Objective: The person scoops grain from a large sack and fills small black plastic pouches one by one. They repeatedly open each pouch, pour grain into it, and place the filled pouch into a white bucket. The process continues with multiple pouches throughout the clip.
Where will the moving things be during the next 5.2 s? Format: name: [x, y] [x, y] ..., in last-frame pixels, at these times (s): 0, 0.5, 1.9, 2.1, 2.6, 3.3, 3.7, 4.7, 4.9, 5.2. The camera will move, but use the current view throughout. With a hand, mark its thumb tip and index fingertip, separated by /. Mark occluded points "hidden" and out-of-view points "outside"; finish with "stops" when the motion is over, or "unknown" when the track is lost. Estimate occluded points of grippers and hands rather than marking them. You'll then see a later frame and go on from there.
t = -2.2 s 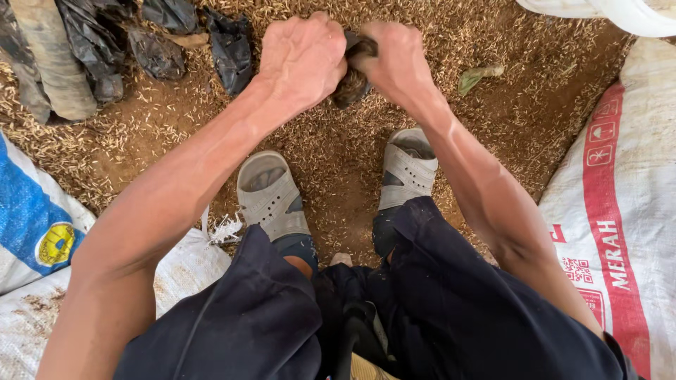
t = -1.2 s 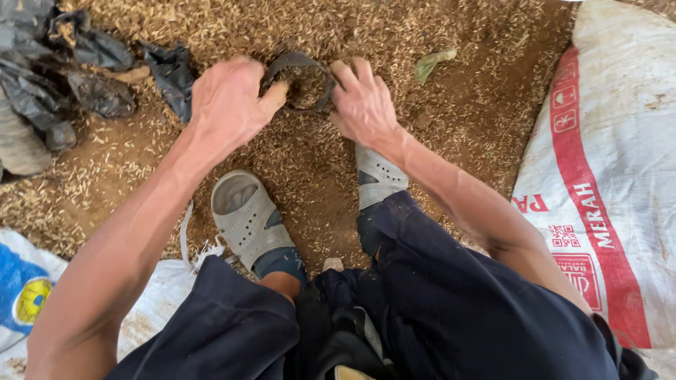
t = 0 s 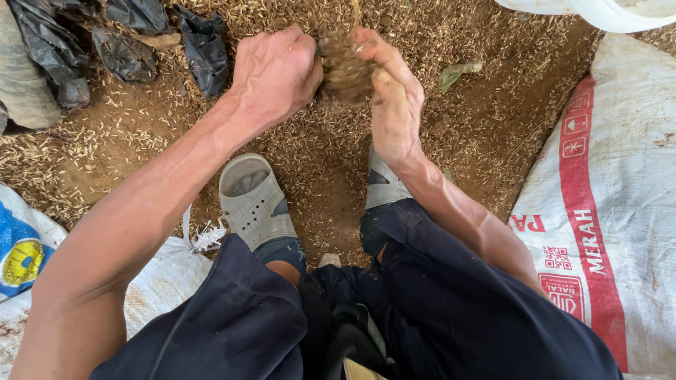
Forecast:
small black plastic pouch: [340, 70] [296, 71] [314, 18] [326, 37] [324, 40] [335, 48] [322, 66] [286, 95] [294, 110] [302, 100]
left hand: [310, 62]/[297, 66] [277, 79]/[272, 76] [297, 32]/[264, 31] [300, 19]/[280, 33] [314, 58]/[291, 54] [311, 48]/[290, 58] [297, 63]/[279, 70] [253, 84]/[244, 92] [263, 97]/[258, 97] [280, 91]/[255, 97]
right hand: [383, 78]/[366, 56] [315, 88]/[310, 72] [361, 26]/[356, 20] [370, 48]/[363, 9] [359, 99]/[379, 37] [441, 31]/[427, 29] [424, 49]/[409, 46] [398, 39]/[392, 19] [333, 109]/[324, 71] [346, 120]/[339, 98]

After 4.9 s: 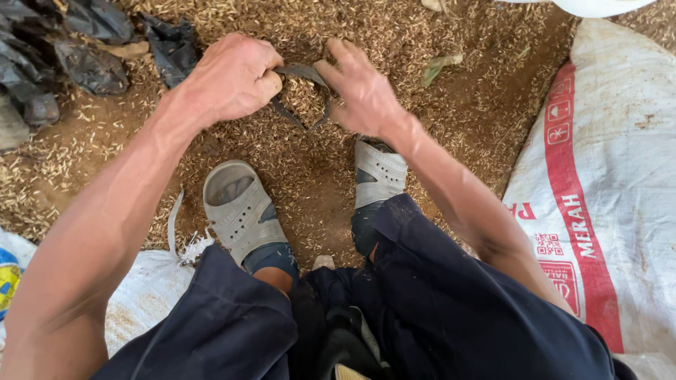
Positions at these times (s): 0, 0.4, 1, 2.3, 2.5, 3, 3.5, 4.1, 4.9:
small black plastic pouch: [301, 95] [309, 84] [304, 88] [309, 89] [310, 92] [312, 100] [322, 102] [318, 82] [322, 81]
left hand: [271, 82]/[266, 83] [287, 76]/[263, 83] [272, 78]/[272, 83] [275, 84]/[266, 96] [283, 90]/[278, 93] [277, 84]/[267, 99] [296, 94]/[289, 102] [300, 57]/[281, 74] [284, 93]/[284, 107]
right hand: [338, 96]/[327, 57] [350, 107]/[342, 85] [329, 79]/[323, 39] [324, 78]/[321, 66] [311, 93]/[302, 63] [331, 83]/[330, 78] [317, 93]/[307, 66] [332, 57]/[321, 52] [311, 22]/outside

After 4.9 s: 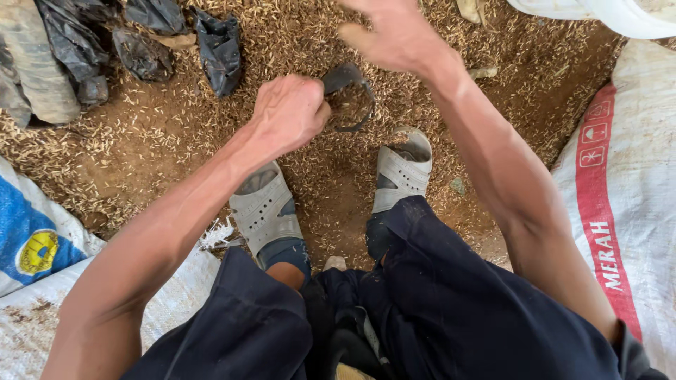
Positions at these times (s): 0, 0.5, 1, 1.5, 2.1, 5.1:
small black plastic pouch: [346, 97] [364, 94] [364, 99] [371, 99] [369, 100] hidden
left hand: [311, 105]/[309, 117] [336, 92]/[307, 101] [336, 93]/[325, 113] [336, 94]/[333, 102] [352, 91]/[342, 88] outside
right hand: [343, 44]/[330, 15] [372, 52]/[365, 29] [463, 71]/[446, 73] [443, 80]/[450, 49] [413, 104]/[408, 89] unknown

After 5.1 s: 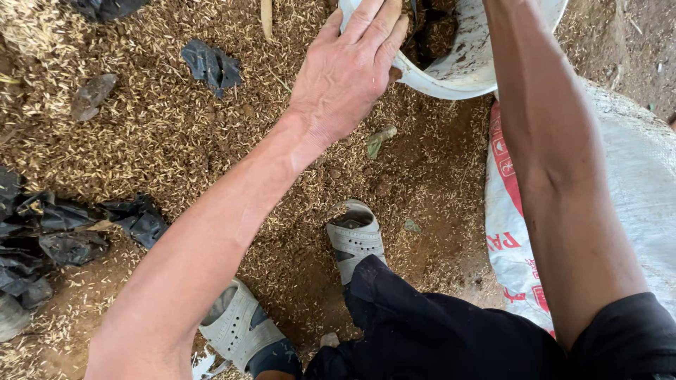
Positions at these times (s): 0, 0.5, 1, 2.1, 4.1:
small black plastic pouch: [211, 66] [211, 66] [211, 66] [325, 208] [337, 133]
left hand: [374, 59]/[402, 13] outside [56, 91]/[77, 106] [292, 244]/[257, 191] [304, 156]/[270, 154]

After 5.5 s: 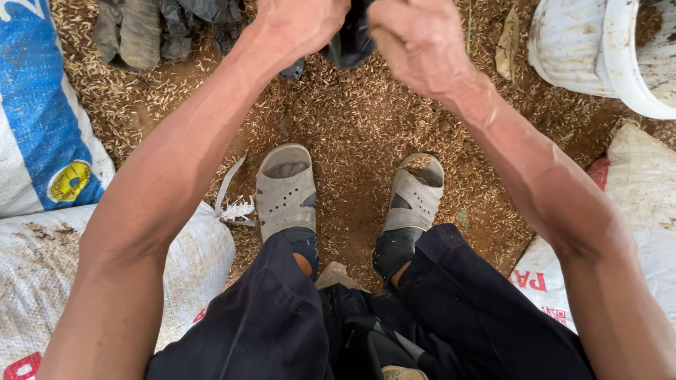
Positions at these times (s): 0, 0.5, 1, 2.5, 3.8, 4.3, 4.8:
small black plastic pouch: [350, 37] [331, 9] outside [360, 48] [364, 65] [377, 67] [367, 59]
right hand: [377, 32]/[379, 34] [353, 27]/outside [339, 62]/outside unknown

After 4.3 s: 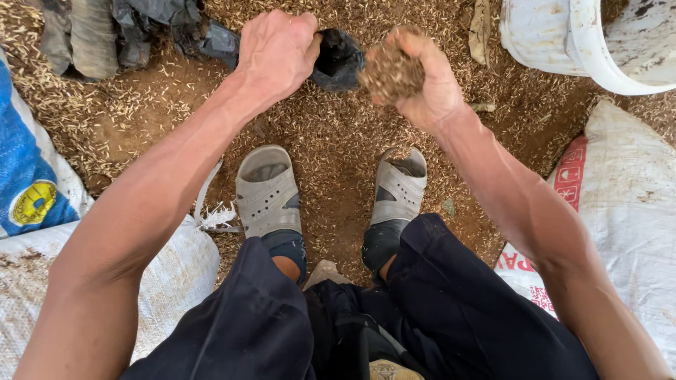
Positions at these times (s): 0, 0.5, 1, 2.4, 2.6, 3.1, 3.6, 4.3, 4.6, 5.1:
small black plastic pouch: [337, 60] [327, 52] [334, 51] [324, 63] [329, 66] [353, 80] [344, 82] [355, 96] [348, 89] [355, 84]
left hand: [314, 39]/[302, 44] [291, 36]/[290, 44] [304, 40]/[298, 42] [297, 72]/[292, 66] [303, 58]/[295, 51] [326, 61]/[333, 29] [303, 71]/[318, 59] [337, 74]/[317, 75] [340, 48]/[332, 40] [331, 92]/[327, 87]
right hand: [399, 44]/[391, 50] [357, 40]/[352, 3] [368, 51]/[358, 43] [355, 135]/[336, 108] [365, 121]/[351, 106] [416, 53]/[404, 45] [362, 69]/[351, 29] [377, 78]/[380, 83] [381, 93]/[375, 83] [371, 97]/[372, 59]

